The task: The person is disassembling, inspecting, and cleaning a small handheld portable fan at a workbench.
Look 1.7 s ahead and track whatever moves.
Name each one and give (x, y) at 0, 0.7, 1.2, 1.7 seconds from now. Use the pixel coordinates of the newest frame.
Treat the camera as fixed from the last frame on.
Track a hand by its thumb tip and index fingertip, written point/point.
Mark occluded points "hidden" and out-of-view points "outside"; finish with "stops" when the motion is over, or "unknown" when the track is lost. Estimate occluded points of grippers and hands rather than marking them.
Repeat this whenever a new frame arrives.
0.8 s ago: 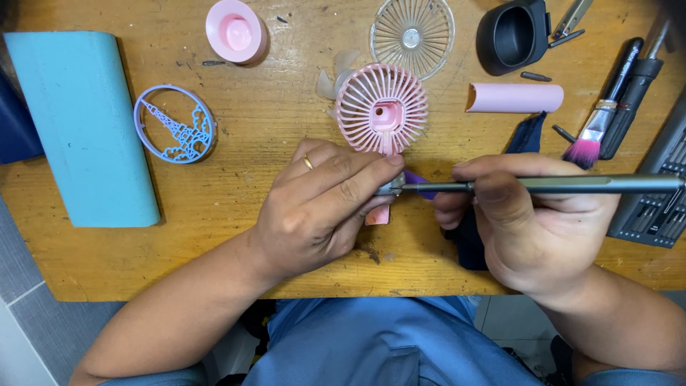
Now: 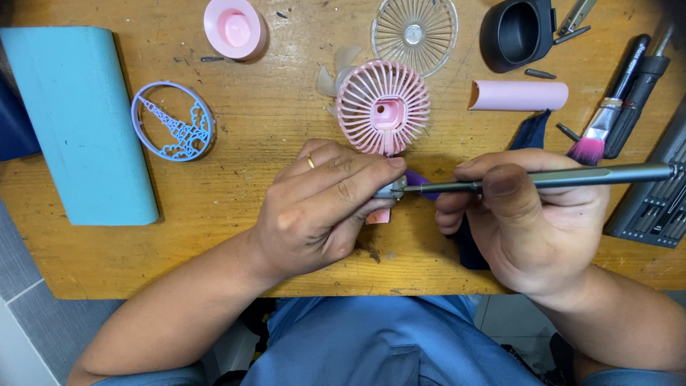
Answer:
gray precision screwdriver: (540, 180) (517, 168) (531, 187) (514, 175)
right hand: (506, 182)/(473, 175) (515, 158)/(467, 167) (518, 186)/(476, 175) (518, 164)/(470, 177)

